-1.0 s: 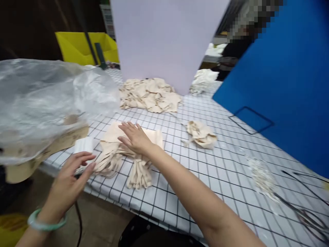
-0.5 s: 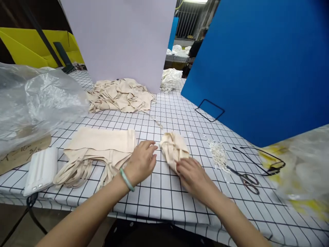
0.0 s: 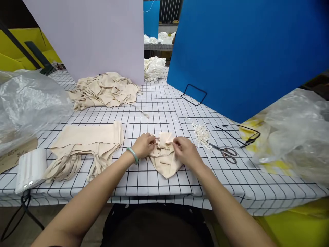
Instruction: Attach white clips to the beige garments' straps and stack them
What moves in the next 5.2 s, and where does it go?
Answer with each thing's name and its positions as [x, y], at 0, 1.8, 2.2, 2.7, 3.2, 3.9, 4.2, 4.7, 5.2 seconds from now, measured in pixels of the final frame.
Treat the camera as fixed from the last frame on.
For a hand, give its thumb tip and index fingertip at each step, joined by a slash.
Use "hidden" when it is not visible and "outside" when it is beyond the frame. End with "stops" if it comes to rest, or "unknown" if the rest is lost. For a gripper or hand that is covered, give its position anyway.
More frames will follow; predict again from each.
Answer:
beige strapped bra top: [165, 156] outside [154, 161] [155, 162] [154, 160] [154, 159] [158, 157] [154, 158] [159, 157]
left hand: [155, 145]/[155, 144] [77, 174]/[97, 161] [123, 159]/[129, 146] [127, 165]/[131, 156] [126, 166]/[131, 159] [127, 157]/[130, 157] [130, 155]/[131, 155] [124, 153]/[126, 154] [134, 156]/[139, 148]

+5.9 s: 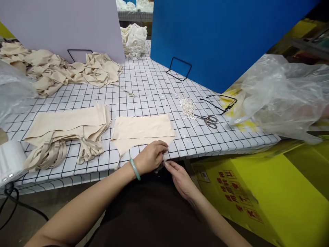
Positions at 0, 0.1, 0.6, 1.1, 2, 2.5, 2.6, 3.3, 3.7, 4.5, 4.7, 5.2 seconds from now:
beige strapped bra top: [143, 132] [144, 132] [144, 132] [140, 131] [142, 126] [139, 124] [139, 124] [137, 124] [136, 126] [141, 130] [141, 130] [140, 136]
left hand: [161, 151]/[170, 152] [160, 152]/[170, 153] [166, 157]/[172, 155] [167, 159]/[173, 157] [158, 140]/[159, 142] [152, 134]/[155, 136] [151, 133]/[155, 135] [151, 131]/[154, 135] [162, 128]/[166, 125] [120, 137]/[121, 134] [115, 171]/[110, 174] [105, 162]/[116, 157]
right hand: [166, 164]/[163, 166] [169, 165]/[166, 170] [196, 202]/[184, 202] [191, 128]/[182, 129] [164, 143]/[164, 153] [155, 138]/[154, 143] [154, 137]/[153, 142] [156, 133]/[156, 137] [166, 146]/[166, 144] [156, 125]/[158, 111] [136, 142]/[130, 130] [117, 167]/[124, 165]

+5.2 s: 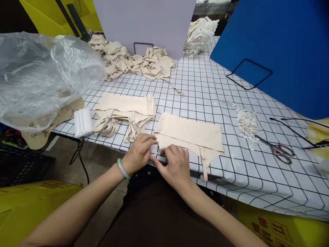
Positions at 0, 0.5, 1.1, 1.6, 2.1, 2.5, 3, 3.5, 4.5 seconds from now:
beige strapped bra top: [189, 135] [188, 132] [179, 123] [188, 124] [188, 121] [188, 123] [188, 130] stops
left hand: [149, 147]/[159, 147] [163, 147]/[162, 150] [194, 135]/[192, 140] [182, 138]/[184, 141] [190, 140]/[191, 138] [191, 138]/[188, 144] [168, 137]/[173, 135] [172, 131]/[173, 135] [171, 130]/[172, 134]
right hand: [156, 155]/[162, 157] [176, 143]/[175, 144] [192, 126]/[191, 128] [189, 134]/[185, 127] [193, 133]/[189, 129] [187, 134]/[184, 135] [175, 141]/[179, 146] [173, 132]/[176, 140] [179, 134]/[179, 134]

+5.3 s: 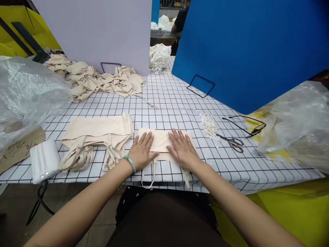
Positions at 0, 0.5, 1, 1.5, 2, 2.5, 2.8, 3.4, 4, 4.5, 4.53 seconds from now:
beige strapped bra top: [163, 144] [167, 147] [189, 122] [57, 153] [95, 137] [97, 134] stops
left hand: [158, 152]/[154, 136] [141, 135]/[139, 132] [138, 110]/[130, 105] outside [75, 132]/[71, 127] [74, 125]/[76, 119] [87, 132]/[85, 122] [76, 172]/[74, 171] [58, 156]/[65, 150] [128, 105]/[127, 104] [127, 103]/[126, 101]
right hand: [169, 148]/[170, 134] [189, 137]/[190, 138] [229, 113]/[234, 110] [132, 106]/[137, 97] [121, 122]/[123, 120] [119, 121]/[120, 111] [113, 129]/[115, 121] [77, 131]/[76, 124] [73, 135]/[73, 124] [126, 115]/[123, 117] [127, 110]/[125, 113]

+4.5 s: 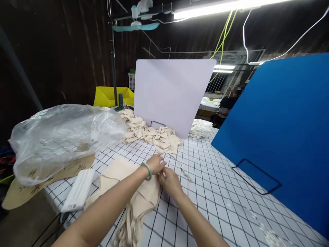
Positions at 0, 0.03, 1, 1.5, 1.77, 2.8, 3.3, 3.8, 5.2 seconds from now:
beige strapped bra top: hidden hidden [187, 181] [190, 187] [187, 185] outside outside outside outside
beige strapped bra top: hidden hidden [180, 164] [185, 172] [185, 169] [192, 193] [198, 187] stops
left hand: [165, 164]/[165, 161] [165, 160]/[164, 158] [165, 161]/[169, 159] [173, 160]/[169, 158] [179, 156]/[175, 154] [176, 212]/[168, 211] outside/[176, 220] [171, 245]/outside outside
right hand: [160, 173]/[156, 173] [163, 168]/[159, 169] [214, 230]/[208, 226] [210, 182]/[210, 182] [200, 175]/[199, 175] [212, 201]/[211, 196] outside outside outside

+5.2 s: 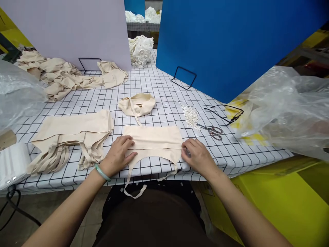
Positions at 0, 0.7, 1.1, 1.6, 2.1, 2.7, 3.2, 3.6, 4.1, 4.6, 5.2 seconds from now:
beige strapped bra top: [153, 144] [155, 147] [156, 144] [150, 144] [149, 145] [148, 144] [149, 144] [149, 144] [147, 140] stops
left hand: [134, 151]/[135, 146] [132, 132]/[132, 125] [135, 137]/[137, 126] [168, 168]/[176, 164] [181, 169]/[181, 164] [192, 172]/[190, 175] [183, 163]/[187, 159] [175, 162]/[173, 165] [159, 148]/[163, 152] [159, 146]/[160, 150] [159, 146]/[160, 149]
right hand: [187, 149]/[184, 151] [186, 142]/[187, 142] [193, 147]/[193, 148] [176, 174]/[177, 177] [207, 152]/[200, 153] [190, 153]/[184, 160] [188, 154]/[184, 161] [175, 166]/[177, 181] [166, 154]/[164, 158] [165, 149]/[162, 151] [163, 148]/[160, 152]

